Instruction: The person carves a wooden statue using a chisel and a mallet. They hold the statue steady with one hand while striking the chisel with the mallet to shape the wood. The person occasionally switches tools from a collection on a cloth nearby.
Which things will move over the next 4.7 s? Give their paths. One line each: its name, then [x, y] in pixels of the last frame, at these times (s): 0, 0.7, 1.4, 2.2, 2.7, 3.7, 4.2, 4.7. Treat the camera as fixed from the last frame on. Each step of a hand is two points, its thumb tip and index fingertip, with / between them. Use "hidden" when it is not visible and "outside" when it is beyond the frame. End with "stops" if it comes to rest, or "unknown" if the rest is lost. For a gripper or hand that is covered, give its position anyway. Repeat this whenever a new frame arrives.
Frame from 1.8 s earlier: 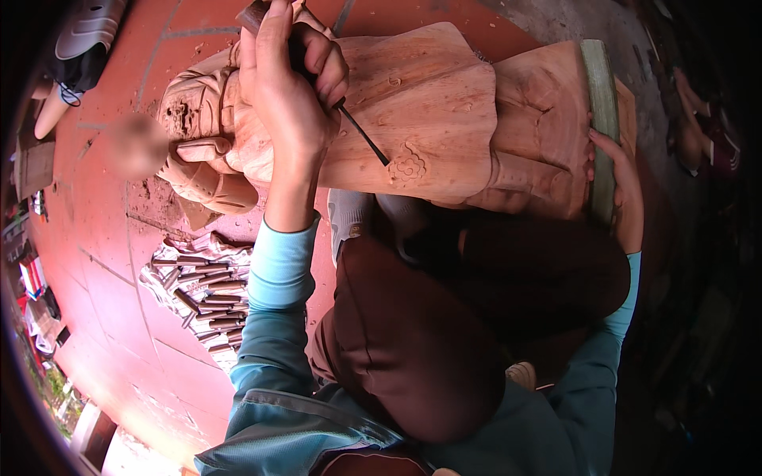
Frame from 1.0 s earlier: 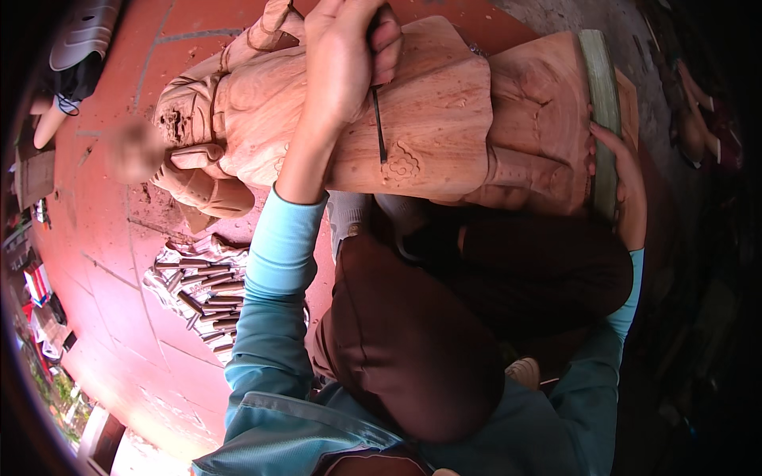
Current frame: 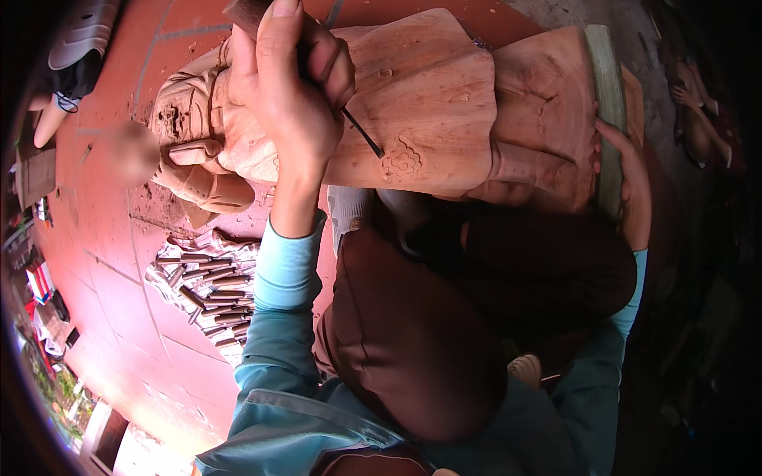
chisel with dark wooden handle: [321, 86] [307, 90] [352, 73] [455, 223] [452, 228] [455, 229] [449, 227] [455, 223]
left hand: [270, 2]/outside [237, 18]/outside outside [533, 278]/[564, 267] [516, 279]/[549, 286] [516, 280]/[551, 285] [519, 277]/[550, 278] [537, 284]/[547, 271]

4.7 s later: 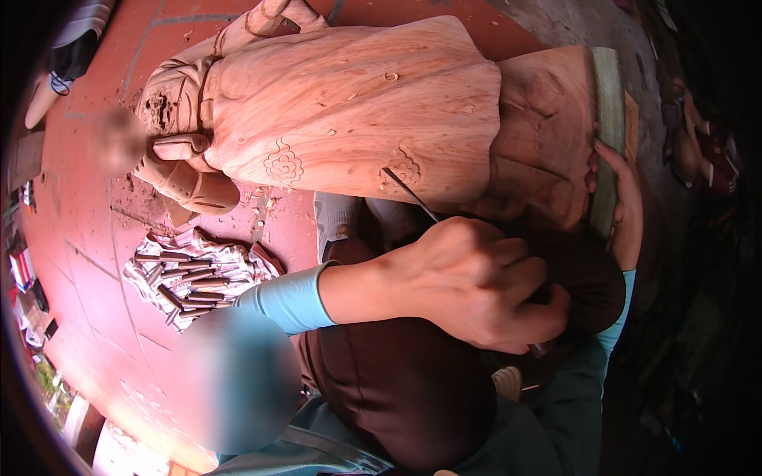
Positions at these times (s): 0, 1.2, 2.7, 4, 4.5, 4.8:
chisel with dark wooden handle: [455, 240] [451, 241] [459, 235] [310, 99] [314, 76] [323, 77]
left hand: [535, 305]/[546, 293] [534, 300]/[544, 294] [529, 285]/[547, 298] [221, 24]/outside outside outside

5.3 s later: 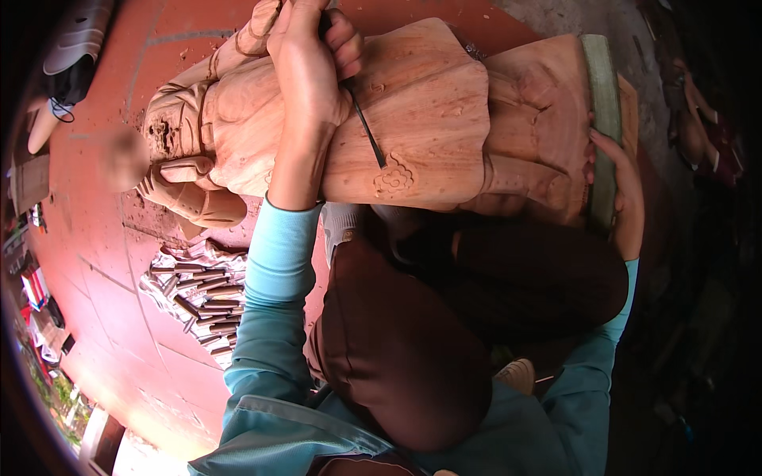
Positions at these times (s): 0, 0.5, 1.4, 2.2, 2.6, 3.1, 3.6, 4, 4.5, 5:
chisel with dark wooden handle: [345, 79] [331, 81] [310, 111] [274, 179] [275, 181] [275, 192] [273, 200] [287, 213] [284, 218] [272, 207]
left hand: outside outside [236, 29]/outside [170, 184]/[186, 125] [169, 187]/[182, 130] [180, 205]/[185, 168] [179, 223]/[183, 185] [190, 249]/[184, 219] [187, 264]/[186, 226] [168, 239]/[171, 191]

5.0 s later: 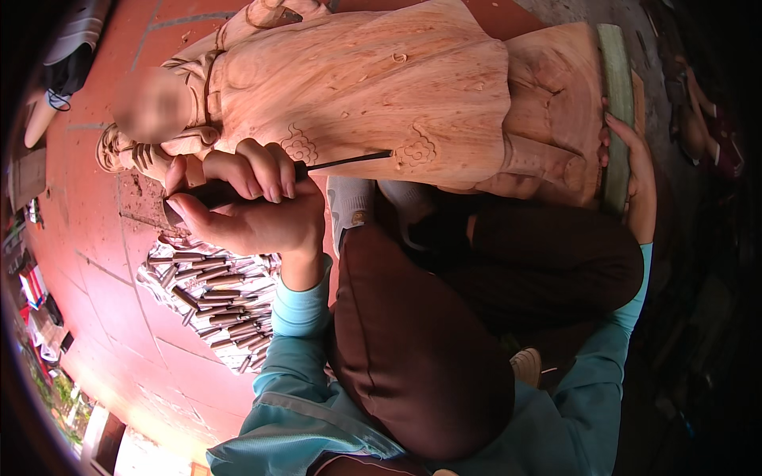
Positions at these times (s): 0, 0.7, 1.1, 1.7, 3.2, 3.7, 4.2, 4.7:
chisel with dark wooden handle: [286, 175] [326, 228] [344, 228] [326, 228] [344, 246] [356, 243] [344, 244] [348, 237]
left hand: [166, 212]/[172, 155] [317, 246]/[280, 254] [351, 236]/[320, 257] [324, 240]/[293, 257] [348, 272]/[310, 270] [365, 268]/[334, 253] [347, 266]/[311, 283] [354, 253]/[321, 266]

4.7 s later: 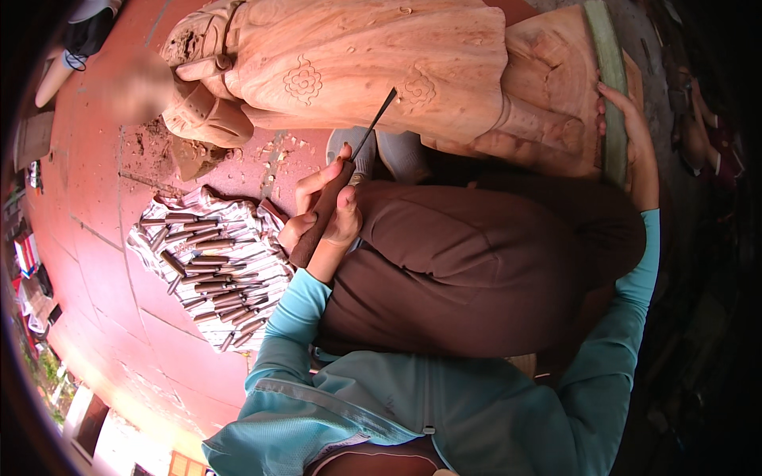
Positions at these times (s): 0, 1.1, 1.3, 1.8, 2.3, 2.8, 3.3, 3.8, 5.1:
chisel with dark wooden handle: [344, 174] [343, 177] [346, 178] [330, 173] [480, 142] [479, 133] [463, 114] [423, 117] [334, 22]
green club-shaped mallet: [613, 86] [614, 88] [614, 88] [616, 91] [639, 93] [696, 246] [718, 280] [690, 268] [609, 101]
left hand: [349, 191]/[313, 201] [346, 207]/[303, 210] [354, 206]/[317, 195] [274, 190]/[265, 178] [567, 242]/[591, 183] [577, 234]/[594, 165] [569, 214]/[573, 125] [542, 161]/[563, 126] outside
right hand: [599, 84]/[597, 84] [601, 86]/[597, 85] [600, 86]/[597, 86] [601, 84]/[597, 84] [617, 111]/[627, 95] [654, 186]/[657, 187] [659, 187]/[681, 171] [661, 170]/[683, 160] [595, 110]/[600, 98]

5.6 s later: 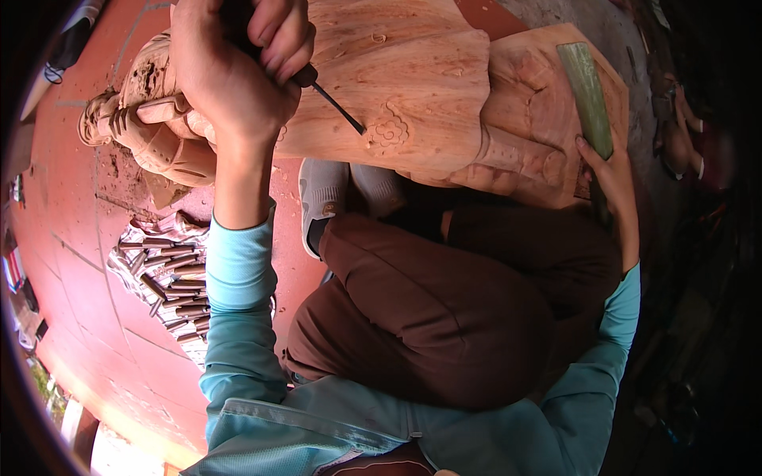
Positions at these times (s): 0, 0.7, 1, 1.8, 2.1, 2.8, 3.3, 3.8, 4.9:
chisel with dark wooden handle: [298, 69] [274, 99] [280, 101] [251, 163] [245, 170] [279, 207] [251, 174] [255, 111] [261, 156]
green club-shaped mallet: [596, 129] [596, 129] [597, 131] [595, 128] [596, 126] [596, 125] [596, 127] [610, 107] [261, 130]
left hand: outside [131, 76]/outside [130, 81]/outside [137, 182]/[136, 130] [142, 206]/[137, 137] [244, 239]/[238, 223] [240, 171]/[207, 158] [267, 105]/[220, 71] [277, 148]/[232, 128]
right hand: [579, 137]/[585, 122] [579, 137]/[586, 119] [579, 137]/[586, 119] [580, 135]/[586, 119] [579, 134]/[585, 120] [581, 133]/[585, 120] [579, 132]/[585, 118] [594, 124]/[608, 35] [467, 160]/[157, 24]

